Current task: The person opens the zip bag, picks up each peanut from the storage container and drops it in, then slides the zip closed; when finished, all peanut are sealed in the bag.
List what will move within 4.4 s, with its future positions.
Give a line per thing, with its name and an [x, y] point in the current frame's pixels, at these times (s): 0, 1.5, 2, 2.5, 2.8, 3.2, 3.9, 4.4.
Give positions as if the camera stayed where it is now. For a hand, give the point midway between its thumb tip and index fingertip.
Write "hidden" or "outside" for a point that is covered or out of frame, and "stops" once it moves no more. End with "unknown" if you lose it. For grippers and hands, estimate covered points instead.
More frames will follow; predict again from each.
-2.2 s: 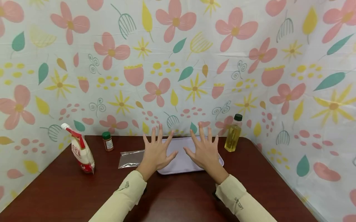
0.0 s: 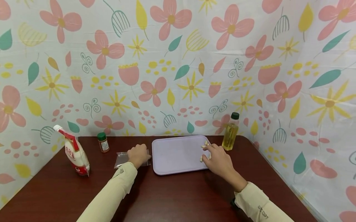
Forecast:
clear plastic zip bag: [131, 159] [129, 155] [131, 156] [141, 164] [143, 169] [155, 174] [167, 176] [167, 177]
left hand: [153, 156] [152, 156] [152, 157] [153, 160] [159, 161] [171, 165] [179, 167] [181, 169]
right hand: [209, 153] [208, 155] [205, 156] [194, 160] [186, 163] [175, 164] [178, 166] [180, 167]

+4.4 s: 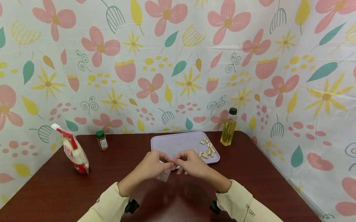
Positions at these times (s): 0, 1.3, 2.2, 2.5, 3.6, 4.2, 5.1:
clear plastic zip bag: [164, 173] [168, 169] [170, 166] [170, 165] [169, 169] [169, 162] [166, 172]
left hand: [179, 165] [177, 165] [178, 160] [178, 159] [175, 159] [167, 156] [171, 160]
right hand: [178, 163] [180, 163] [181, 157] [183, 154] [180, 158] [185, 158] [183, 164]

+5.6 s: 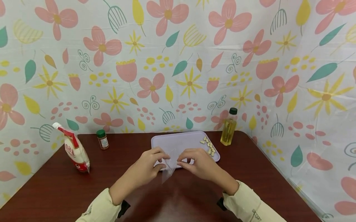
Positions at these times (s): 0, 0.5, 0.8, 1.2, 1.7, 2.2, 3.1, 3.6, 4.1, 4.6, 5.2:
clear plastic zip bag: [168, 170] [171, 172] [172, 173] [169, 170] [168, 167] [166, 167] [167, 163] [166, 161] [165, 160] [163, 160] [162, 160]
left hand: [174, 163] [172, 165] [170, 166] [175, 163] [179, 161] [183, 160] [183, 159] [182, 158] [181, 157] [178, 156] [177, 156]
right hand: [183, 164] [185, 161] [188, 161] [186, 160] [183, 161] [183, 163] [184, 162] [185, 160] [180, 164] [177, 167] [176, 164]

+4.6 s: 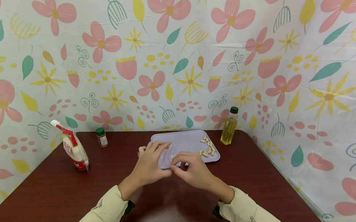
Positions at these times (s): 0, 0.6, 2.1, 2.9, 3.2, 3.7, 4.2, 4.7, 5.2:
clear plastic zip bag: [164, 160] [162, 159] [160, 159] [156, 157] stops
left hand: [178, 156] [178, 155] [174, 154] [168, 153] [166, 152] stops
right hand: [177, 167] [176, 164] [173, 159] [188, 154] [195, 153] [202, 153] [208, 152] [210, 153] [211, 156]

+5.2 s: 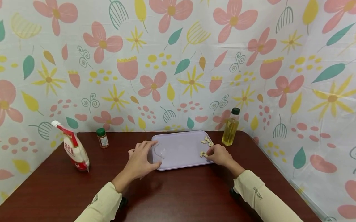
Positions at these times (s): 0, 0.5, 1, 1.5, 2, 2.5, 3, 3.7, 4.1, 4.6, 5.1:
peanut in shell: [205, 155] [205, 155] [205, 154] [204, 153] [202, 151] [196, 150] [189, 150] [179, 150] [172, 152] [168, 156] [167, 157]
right hand: [212, 157] [212, 158] [212, 156] [210, 153] [208, 151] [202, 151] [196, 151] [186, 150] [179, 152] [175, 155] [175, 156]

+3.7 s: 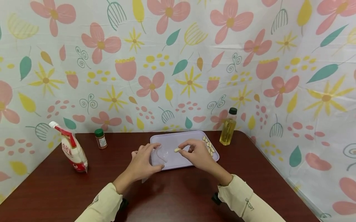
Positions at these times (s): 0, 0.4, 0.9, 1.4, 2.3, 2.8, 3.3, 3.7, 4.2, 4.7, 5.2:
peanut in shell: [177, 150] [170, 151] [166, 155] [166, 156] [146, 180] [144, 180] stops
right hand: [184, 150] [178, 152] [174, 155] [173, 156] [178, 155] [187, 155] [194, 154] [199, 154] [204, 155] stops

